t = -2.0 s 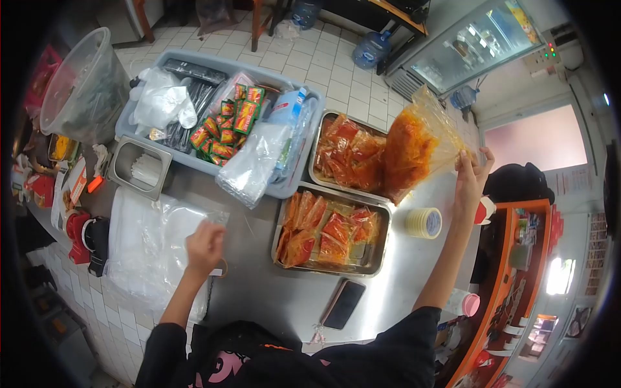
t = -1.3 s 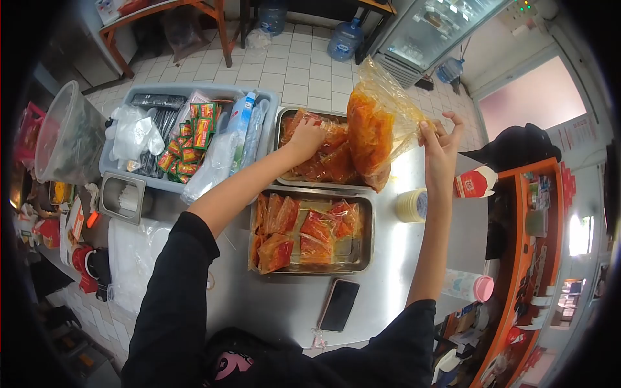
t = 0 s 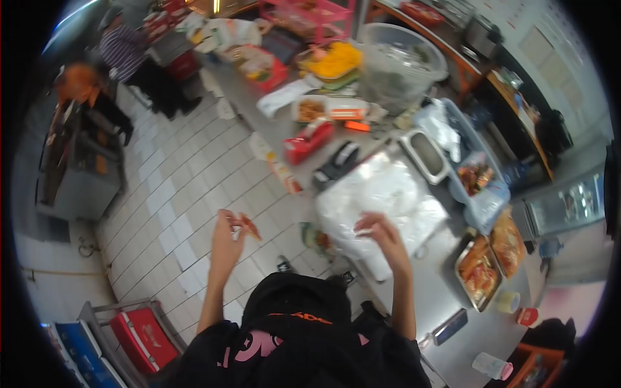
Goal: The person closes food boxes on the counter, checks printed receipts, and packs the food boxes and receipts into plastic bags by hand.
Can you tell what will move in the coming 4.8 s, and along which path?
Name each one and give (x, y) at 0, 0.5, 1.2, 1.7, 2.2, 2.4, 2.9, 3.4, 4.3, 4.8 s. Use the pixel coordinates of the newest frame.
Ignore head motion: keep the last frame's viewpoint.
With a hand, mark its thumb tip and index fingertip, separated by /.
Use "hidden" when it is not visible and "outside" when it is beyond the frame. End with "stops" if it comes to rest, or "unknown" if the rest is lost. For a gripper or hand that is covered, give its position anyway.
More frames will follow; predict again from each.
small orange sauce packet: (248, 227) (196, 169) hidden hidden hidden hidden hidden hidden hidden hidden
red food box with round logo: (260, 70) (260, 70) (260, 70) (259, 80) (242, 88) (243, 89) (244, 96) (243, 90) stops
lidded plastic cup of tea: hidden (209, 57) (234, 45) (239, 55) stops
left hand: (245, 226)/(234, 218) (196, 167)/(190, 158) (236, 48)/(237, 39) (233, 55)/(242, 53) (226, 67)/(235, 63) (226, 65)/(235, 61) (234, 75)/(239, 73) (235, 63)/(238, 68) (232, 83)/(242, 81) (222, 93)/(239, 83)
right hand: (373, 225)/(362, 216) (278, 233)/(287, 236) (273, 65)/(283, 55) (274, 80)/(275, 67) (250, 86)/(256, 75) (257, 91)/(259, 78) (247, 93)/(260, 90) (254, 81)/(257, 90) (241, 97)/(246, 79) (231, 99)/(245, 80)

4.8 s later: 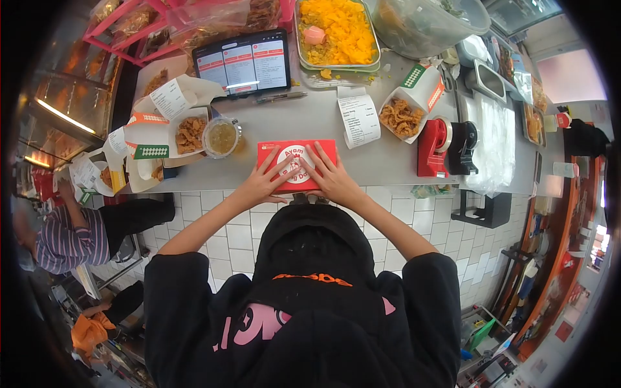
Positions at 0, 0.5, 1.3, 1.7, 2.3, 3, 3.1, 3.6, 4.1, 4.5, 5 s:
red food box with round logo: (297, 166) (298, 165) (302, 154) (302, 155) (299, 150) (291, 147) stops
white and orange 'joy in every bite' box: (409, 106) (409, 106) (409, 106) (409, 106) (409, 106) (407, 102) (398, 102) (401, 111) (395, 116) (391, 116) (390, 117)
long printed receipt: (358, 117) (358, 117) (358, 117) (358, 117) (358, 117) (358, 117) (358, 117) (358, 117) (358, 117) (362, 155) (344, 108)
left hand: (285, 203)/(300, 171) (280, 192)/(299, 175) (292, 185)/(307, 171) (292, 187)/(308, 171) (290, 182)/(302, 161) (401, 96)/(391, 80) (403, 82)/(388, 66) (375, 114)/(391, 102) (393, 120)/(385, 108) (363, 163)/(360, 137) (383, 120)/(365, 114)
right hand: (310, 196)/(301, 160) (310, 193)/(303, 161) (444, 190)/(443, 188) (354, 179)/(351, 182) (321, 169)/(330, 174) (415, 88)/(429, 83) (410, 88)/(419, 81) (431, 109)/(420, 101) (407, 129)/(409, 115) (405, 124)/(420, 108) (406, 129)/(416, 114)

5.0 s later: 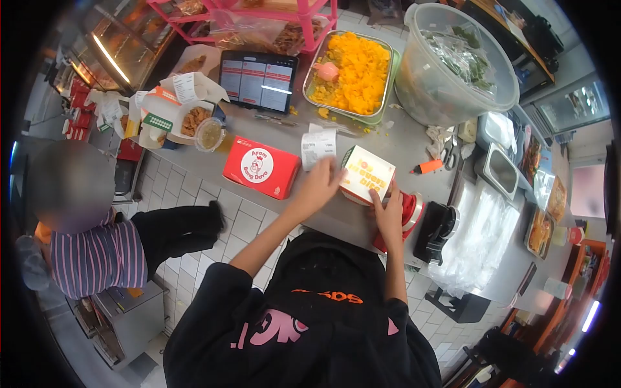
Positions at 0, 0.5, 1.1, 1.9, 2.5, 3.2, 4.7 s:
white and orange 'joy in every bite' box: (368, 175) (356, 188) (346, 194) (341, 189) (340, 192) (348, 195) (362, 208)
left hand: (345, 174)/(334, 162) (338, 191)/(328, 189) (324, 195)/(323, 203) (318, 189)/(323, 185) (320, 193)/(329, 189) (331, 197)/(324, 185) (346, 204)/(356, 208)
right hand: (372, 192)/(394, 180) (363, 202)/(365, 204) (354, 213)/(353, 215) (349, 207)/(354, 213) (347, 210)/(355, 218) (356, 211)/(370, 198) (376, 274)/(377, 279)

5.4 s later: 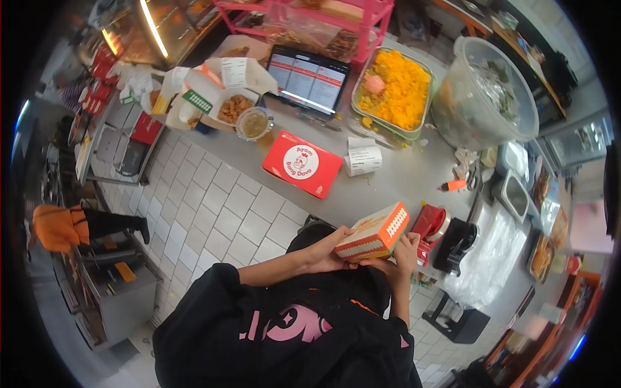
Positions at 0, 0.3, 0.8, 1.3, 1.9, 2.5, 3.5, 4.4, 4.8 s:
red food box with round logo: (302, 164) (302, 164) (302, 164) (302, 164) (304, 164) (495, 251) (522, 283) (518, 278) (518, 278)
white and orange 'joy in every bite' box: (373, 234) (336, 228) (263, 180) (296, 160) (301, 165) (503, 283) (531, 299) (540, 305) (527, 277)
long printed receipt: (363, 156) (363, 156) (348, 138) (301, 192) (323, 141) hidden (526, 283) (525, 283) (515, 285)
left hand: (355, 229)/(371, 241) (311, 216)/(331, 223) (234, 180)/(252, 181) (276, 157)/(277, 139) (282, 159)/(282, 149) (495, 287)/(508, 247) (524, 282)/(533, 277) (518, 285)/(524, 282) (524, 286)/(533, 273)
right hand: (361, 261)/(384, 237) (389, 175)/(398, 175) (340, 142)/(361, 120) (317, 171)/(319, 159) (314, 175)/(330, 164) (511, 296)/(521, 283) (521, 301)/(538, 304) (545, 308)/(542, 302) (530, 286)/(526, 286)

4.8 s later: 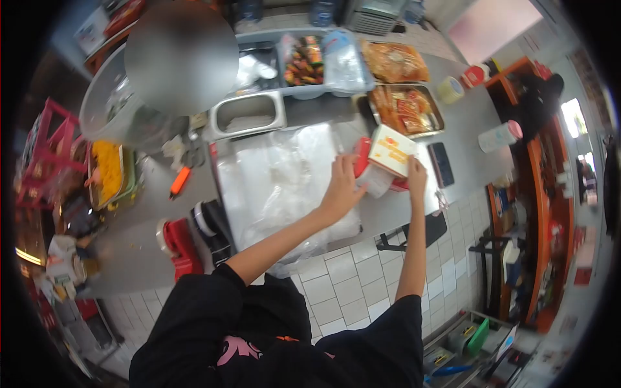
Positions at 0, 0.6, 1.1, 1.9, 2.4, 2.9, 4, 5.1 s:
white and orange 'joy in every bite' box: (393, 151) (380, 153) stops
lidded plastic cup of tea: (81, 269) (81, 269) (80, 271) (146, 219) (152, 214) stops
white and orange 'joy in every bite' box: (69, 267) (69, 267) (69, 267) (83, 264) (76, 266) (84, 291) (121, 276) (126, 275)
cream box of chicken and rice: (63, 246) (63, 246) (63, 246) (104, 267) (97, 254) stops
short printed receipt: (53, 253) (53, 253) (53, 253) (81, 246) (78, 241) stops
left hand: (366, 181)/(357, 157) (175, 330)/(180, 324) (82, 282)/(83, 283) (98, 286)/(96, 282) (77, 273)/(81, 267) (86, 293)/(89, 287) (123, 276)/(123, 271) (127, 276)/(139, 276)
right hand: (408, 157)/(405, 159) (150, 245)/(146, 241) (82, 283)/(66, 273) (120, 231)/(111, 214) (116, 274)/(121, 275) (105, 282)/(107, 272) (152, 275)/(139, 267) (143, 280)/(151, 278)

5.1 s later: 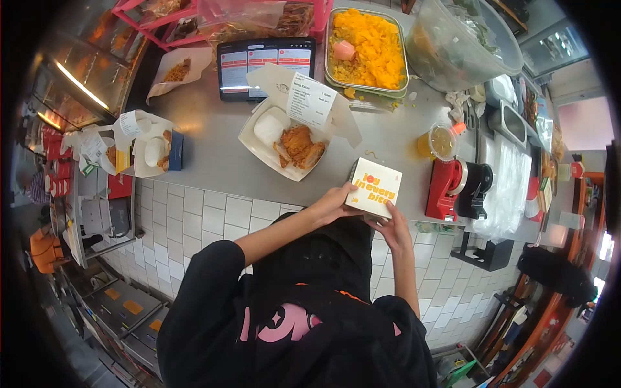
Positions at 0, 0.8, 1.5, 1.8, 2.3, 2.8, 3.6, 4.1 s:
white and orange 'joy in every bite' box: (375, 188) (381, 191) (382, 185) (388, 187) (398, 187) (406, 185) (382, 195) (364, 165)
left hand: (358, 187)/(363, 193) (361, 191)/(347, 182) (375, 176)/(377, 180) (377, 177)/(383, 183) (380, 174)/(387, 180) (386, 175)/(394, 182) (370, 188)/(378, 186) (306, 148)/(310, 151)
right hand: (388, 202)/(380, 201) (390, 207)/(390, 208) (380, 205)/(394, 200) (384, 205)/(410, 196) (457, 208)/(453, 209) (442, 233)/(441, 234) (409, 192)/(416, 181) (456, 67)/(457, 55)

